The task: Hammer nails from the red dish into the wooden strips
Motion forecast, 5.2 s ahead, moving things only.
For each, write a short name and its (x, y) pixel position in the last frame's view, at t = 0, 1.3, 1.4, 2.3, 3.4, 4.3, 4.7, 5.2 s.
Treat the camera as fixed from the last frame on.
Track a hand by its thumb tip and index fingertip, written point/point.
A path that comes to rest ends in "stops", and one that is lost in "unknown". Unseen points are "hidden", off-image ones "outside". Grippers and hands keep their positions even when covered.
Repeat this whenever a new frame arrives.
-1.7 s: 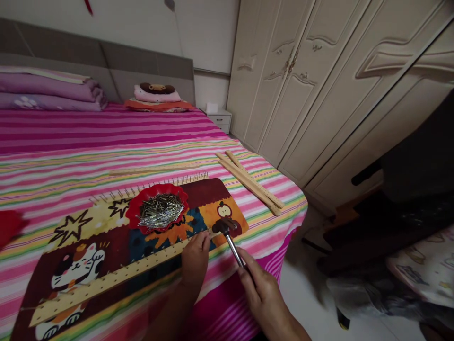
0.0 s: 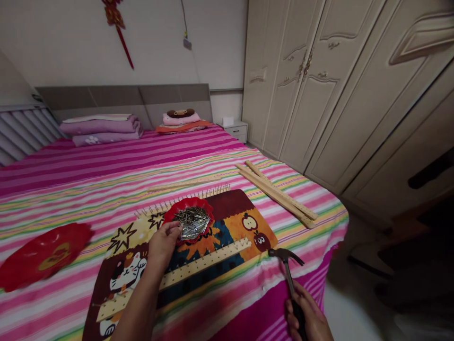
claw hammer with black grip: (290, 282) (292, 287) (292, 287) (259, 271) (291, 283) (291, 284) (292, 287) (292, 288)
metal nail: (179, 225) (228, 246) (228, 246) (231, 249) hidden hidden hidden hidden
metal nail: hidden hidden hidden hidden hidden (182, 225) (194, 240) (220, 255)
left hand: (183, 226)/(181, 224) (229, 249)/(228, 246) (228, 249)/(228, 246) (229, 250)/(232, 251) (194, 232)/(198, 230) (183, 225)/(183, 228) (194, 242)/(196, 239) (222, 258)/(220, 254)
right hand: (296, 289)/(292, 281) (295, 290)/(292, 282) (296, 289)/(292, 282) (271, 296)/(262, 269) (294, 289)/(293, 281) stops

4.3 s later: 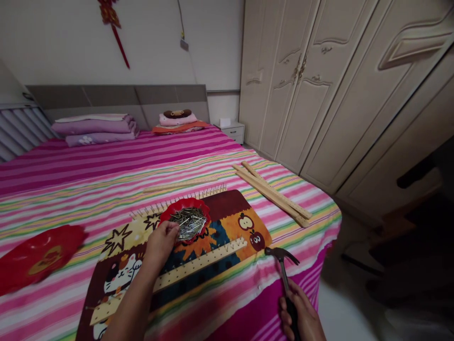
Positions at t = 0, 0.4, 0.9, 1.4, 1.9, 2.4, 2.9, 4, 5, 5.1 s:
claw hammer with black grip: (285, 281) (286, 284) (286, 286) (286, 285) (287, 286) (287, 287) (243, 273) (288, 280) (289, 285) (289, 285)
metal nail: (177, 225) (190, 240) (216, 254) (219, 252) (222, 252) (221, 252) (220, 253) hidden hidden hidden
left hand: (179, 226)/(178, 228) (190, 242)/(192, 239) (217, 257)/(215, 253) (221, 255)/(220, 251) (223, 253)/(222, 250) (222, 252)/(223, 253) (220, 255)/(224, 257) (182, 231)/(189, 227) (184, 262)/(181, 267) (181, 271)/(179, 276)
right hand: (289, 286)/(286, 280) (288, 286)/(286, 279) (288, 287)/(286, 280) (289, 287)/(286, 280) (288, 287)/(286, 280) (288, 289)/(286, 280) (254, 295)/(244, 267) (290, 285)/(289, 277) stops

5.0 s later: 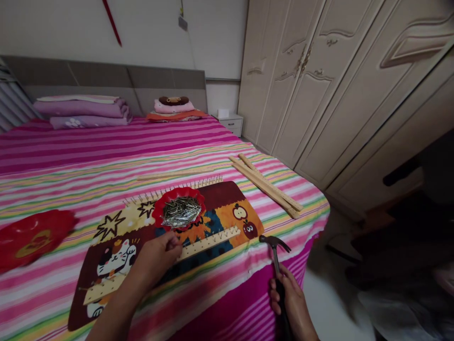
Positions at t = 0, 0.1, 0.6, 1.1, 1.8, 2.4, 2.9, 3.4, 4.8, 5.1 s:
claw hammer with black grip: (277, 270) (278, 270) (277, 270) (277, 270) (278, 272) (278, 272) (231, 262) (228, 258) (272, 266) (272, 267)
left hand: (179, 248)/(175, 252) (175, 256)/(174, 261) (179, 259)/(181, 261) (196, 252)/(197, 255) (206, 242)/(208, 246) (208, 242)/(210, 244) (207, 245)/(210, 247) (207, 245)/(211, 247) (175, 218)/(177, 215) (186, 236)/(188, 229)
right hand: (278, 270)/(277, 264) (279, 270)/(277, 264) (278, 270)/(277, 265) (278, 270)/(277, 266) (279, 270)/(278, 265) (278, 271)/(277, 265) (241, 282)/(232, 255) (238, 280)/(229, 253) (274, 269)/(273, 262) (272, 269)/(272, 262)

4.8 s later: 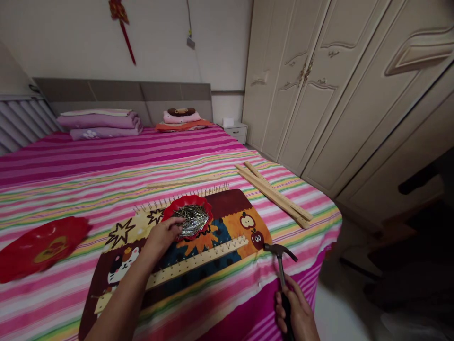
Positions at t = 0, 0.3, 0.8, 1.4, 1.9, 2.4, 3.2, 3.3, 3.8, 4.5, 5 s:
claw hammer with black grip: (282, 279) (282, 281) (283, 283) (284, 284) (283, 284) (233, 271) (284, 271) (284, 276) (284, 279) stops
metal nail: hidden (194, 243) (207, 251) (209, 250) (208, 251) (210, 255) hidden hidden hidden hidden hidden
left hand: (183, 226)/(185, 222) (196, 245)/(196, 237) (208, 254)/(209, 251) (209, 251)/(210, 249) (210, 254)/(209, 254) (209, 256)/(211, 257) (208, 260)/(210, 255) (204, 257)/(205, 255) (185, 231)/(189, 230) (180, 227)/(184, 227) (184, 227)/(184, 233)
right hand: (285, 283)/(283, 274) (283, 282)/(282, 275) (284, 283)/(282, 275) (284, 283)/(283, 276) (284, 286)/(282, 275) (243, 292)/(233, 266) (284, 276)/(285, 265) (285, 280)/(285, 270) (286, 282)/(284, 275) stops

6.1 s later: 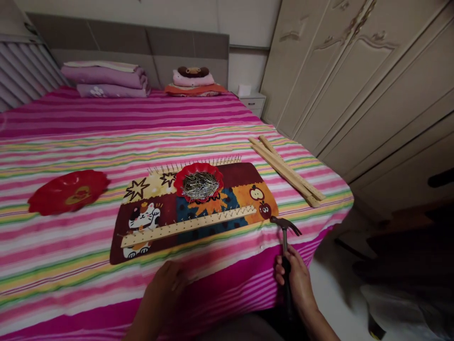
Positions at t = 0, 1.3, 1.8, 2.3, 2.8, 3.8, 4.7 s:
claw hammer with black grip: (285, 252) (285, 251) (282, 246) (234, 232) (241, 234) (280, 242) (279, 242)
left hand: (182, 276)/(184, 277) (210, 219)/(208, 219) (212, 220)/(213, 220) (210, 222)/(213, 221) (211, 221)/(213, 221) (193, 193)/(196, 195) (199, 187)/(195, 188)
right hand: (283, 249)/(285, 244) (285, 249)/(285, 244) (283, 251)/(281, 239) (242, 249)/(232, 227) (247, 249)/(240, 228) (283, 244)/(280, 239) (282, 243)/(279, 238)

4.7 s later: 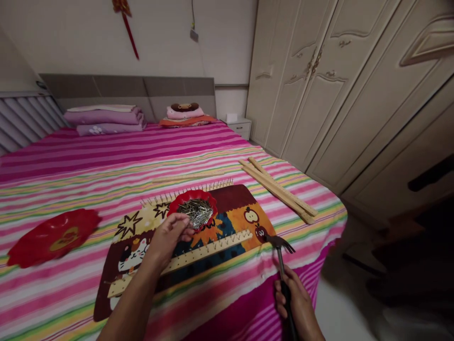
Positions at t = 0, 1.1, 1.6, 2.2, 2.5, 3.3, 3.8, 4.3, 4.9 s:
claw hammer with black grip: (282, 269) (284, 273) (256, 269) (220, 266) (232, 260) (289, 269) (288, 271) (288, 274) (289, 278)
metal nail: (189, 219) (198, 253) (201, 252) (200, 255) (201, 253) hidden hidden hidden hidden
metal nail: hidden hidden hidden hidden hidden hidden hidden (183, 235) (191, 256)
left hand: (192, 219)/(188, 219) (198, 253)/(196, 252) (201, 254)/(203, 252) (200, 256)/(203, 254) (200, 256)/(203, 254) (183, 241)/(184, 238) (184, 223)/(186, 227) (182, 236)/(180, 238) (191, 258)/(189, 256)
right hand: (284, 271)/(281, 264) (284, 272)/(281, 264) (263, 289)/(256, 264) (232, 288)/(220, 262) (241, 283)/(232, 254) (290, 272)/(289, 264) (291, 274)/(289, 269) stops

